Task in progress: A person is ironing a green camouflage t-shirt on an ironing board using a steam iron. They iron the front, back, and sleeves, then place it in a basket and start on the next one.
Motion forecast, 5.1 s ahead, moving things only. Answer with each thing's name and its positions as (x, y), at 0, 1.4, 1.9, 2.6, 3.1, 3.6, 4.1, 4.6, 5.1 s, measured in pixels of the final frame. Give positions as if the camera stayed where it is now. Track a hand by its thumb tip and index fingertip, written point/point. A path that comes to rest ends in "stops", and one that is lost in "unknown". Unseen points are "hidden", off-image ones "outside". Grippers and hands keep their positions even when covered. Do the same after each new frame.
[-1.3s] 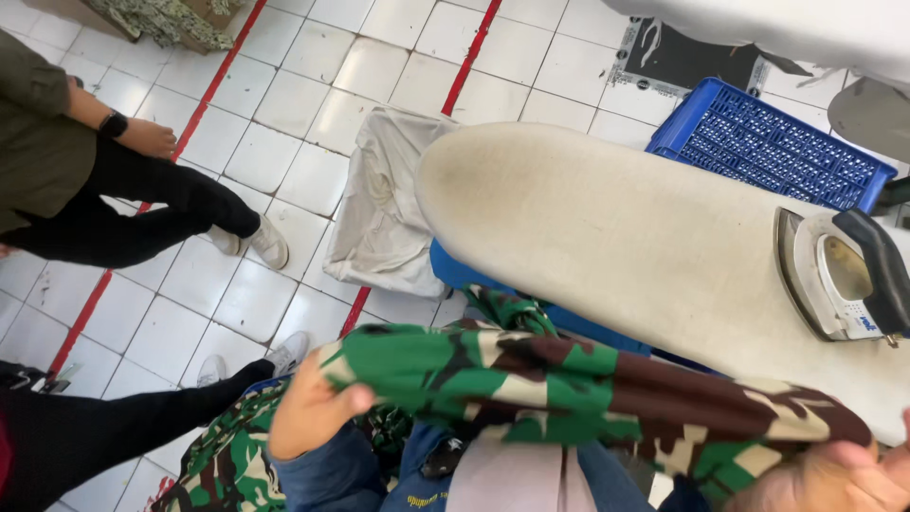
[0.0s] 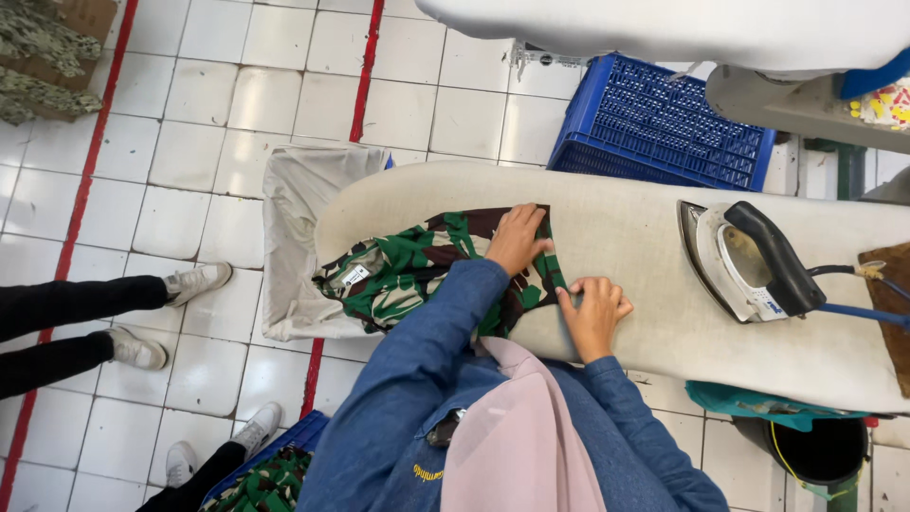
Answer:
green camouflage t-shirt: (434, 267) (411, 271) (456, 268) (452, 375) (507, 260) (513, 264) (499, 137) (510, 133) (495, 226)
steam iron with black handle: (746, 260) (547, 254) (702, 284) (774, 294) stops
left hand: (564, 246)/(551, 213) (503, 235)/(498, 199) (413, 216)/(394, 183) (248, 320)/(268, 284) (416, 286)/(384, 284) (436, 328)/(438, 332) (343, 150)/(339, 143) (346, 111)/(345, 104) (361, 249)/(365, 238)
right hand: (558, 299)/(575, 300) (521, 218)/(544, 216) (710, 229)/(736, 246) (725, 313)/(721, 294) (597, 331)/(620, 320) (678, 340)/(674, 337) (693, 197)/(720, 166) (702, 164)/(712, 146) (648, 290)/(646, 275)

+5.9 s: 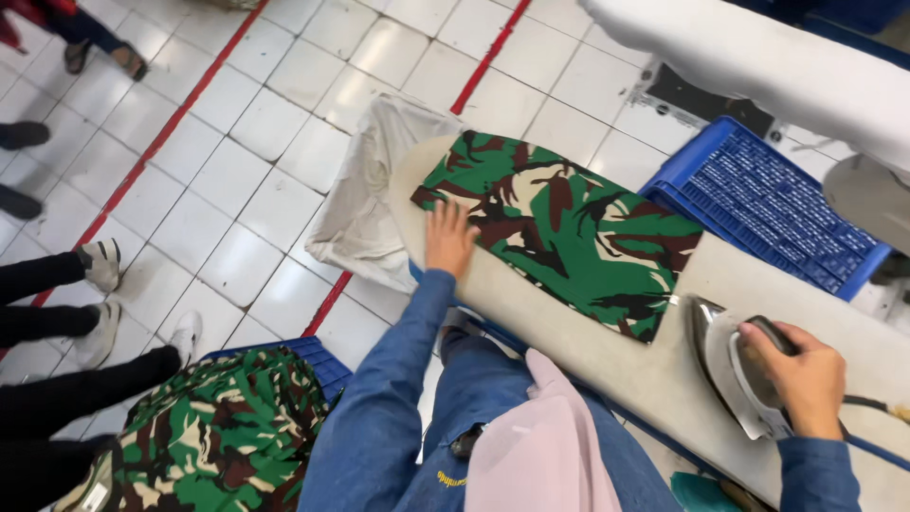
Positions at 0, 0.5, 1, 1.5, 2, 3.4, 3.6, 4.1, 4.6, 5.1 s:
green camouflage t-shirt: (562, 232) (547, 217) (526, 209) (544, 225) (539, 241) (564, 251) (515, 237) (523, 234) (577, 222) (537, 248)
steam iron with black handle: (744, 370) (443, 218) (659, 302) (769, 368) (764, 350) (541, 313) (599, 309) (683, 344) (845, 360) (830, 351)
left hand: (486, 233)/(474, 202) (398, 178)/(404, 187) (436, 189)/(422, 176) (418, 195)/(403, 203) (432, 239)/(421, 211) (689, 183)/(690, 191) (700, 230)/(700, 232) (717, 216)/(714, 215) (463, 137)/(450, 131) (408, 207)/(402, 213)
right hand: (743, 333)/(767, 330) (421, 199)/(441, 191) (683, 261)/(689, 281) (661, 351)/(670, 358) (774, 327)/(825, 337) (499, 303)/(515, 292) (559, 283)/(580, 283) (638, 343)/(641, 328) (843, 320)/(869, 328) (631, 389)/(660, 390)

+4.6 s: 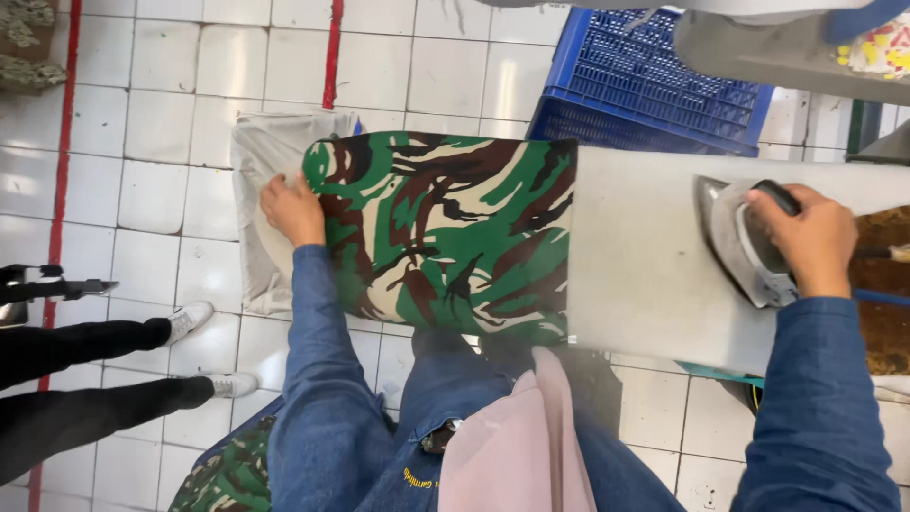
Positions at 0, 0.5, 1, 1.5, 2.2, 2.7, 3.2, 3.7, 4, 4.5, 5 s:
green camouflage t-shirt: (444, 235) (446, 249) (426, 231) (418, 275) (424, 267) (417, 258) (403, 252) (428, 256) (438, 256) (435, 252) (421, 252)
left hand: (311, 172)/(296, 170) (301, 258)/(299, 265) (322, 232)/(305, 233) (291, 294)/(285, 293) (391, 173)/(386, 168) (346, 166)/(341, 153) (345, 188)/(340, 174) (400, 161)/(391, 156) (483, 187)/(468, 169) (508, 192)/(507, 194) (539, 247)/(562, 219)
right hand: (742, 201)/(768, 197) (583, 338)/(609, 327) (551, 267)/(575, 273) (553, 342)/(579, 335) (460, 200)/(468, 190) (469, 191)/(485, 175) (393, 166)/(404, 154) (479, 179)/(487, 172) (538, 218)/(551, 215) (558, 212)/(572, 216) (593, 319)/(611, 330)

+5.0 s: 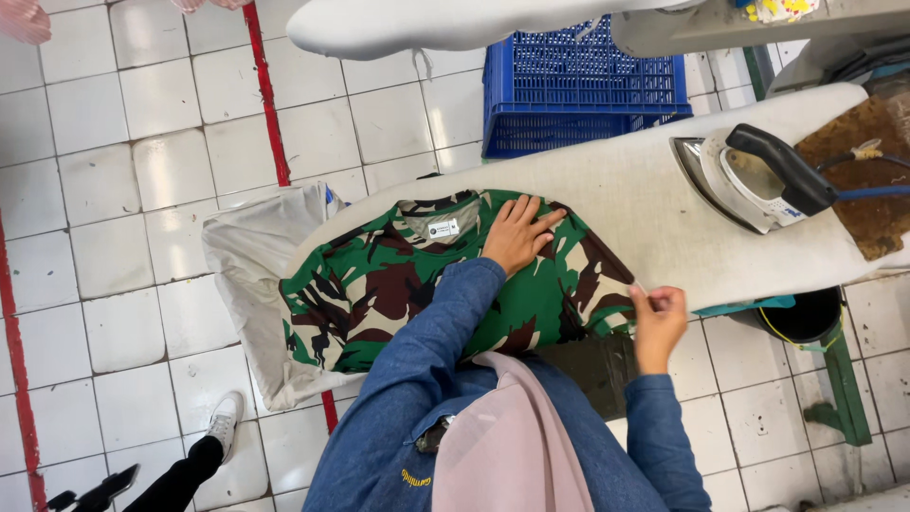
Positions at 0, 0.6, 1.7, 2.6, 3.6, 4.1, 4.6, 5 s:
green camouflage t-shirt: (448, 284) (467, 288) (435, 291) (426, 294) (415, 303) (422, 301) (418, 300) (424, 312)
steam iron with black handle: (751, 178) (751, 178) (552, 235) (487, 232) (450, 245) (471, 242) (418, 239) (396, 252)
left hand: (563, 242)/(575, 211) (564, 235)/(571, 212) (489, 195)/(482, 166) (428, 245)/(424, 214) (365, 261)/(364, 245) (384, 261)/(378, 230) (346, 267)/(333, 240) (330, 280)/(326, 252)
right hand: (626, 293)/(645, 297) (670, 224)/(699, 197) (533, 186)/(554, 181) (452, 204)/(474, 191) (409, 244)/(413, 220) (432, 244)/(436, 219) (369, 233)/(375, 211) (343, 264)/(339, 240)

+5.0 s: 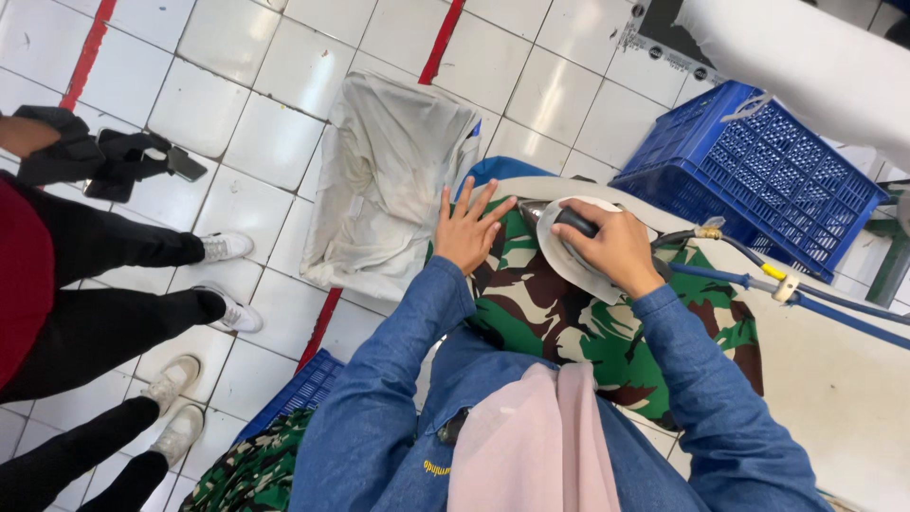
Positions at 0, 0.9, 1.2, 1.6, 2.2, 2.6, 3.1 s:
green camouflage t-shirt: (576, 316) (582, 298) (582, 301) (591, 296) (607, 313) (604, 385) outside
steam iron with black handle: (583, 245) (694, 277) (704, 309) (657, 357) (876, 417) hidden hidden
left hand: (503, 225)/(521, 199) (667, 216)/(666, 201) (695, 254)/(685, 241) (689, 248)/(680, 241) (531, 221)/(532, 191) (462, 422)/(451, 421) outside
right hand: (559, 232)/(563, 206) (722, 245)/(738, 246) (741, 283)/(751, 287) (677, 327)/(686, 319) (905, 361)/outside (729, 340)/(735, 333) (553, 510)/(542, 503)

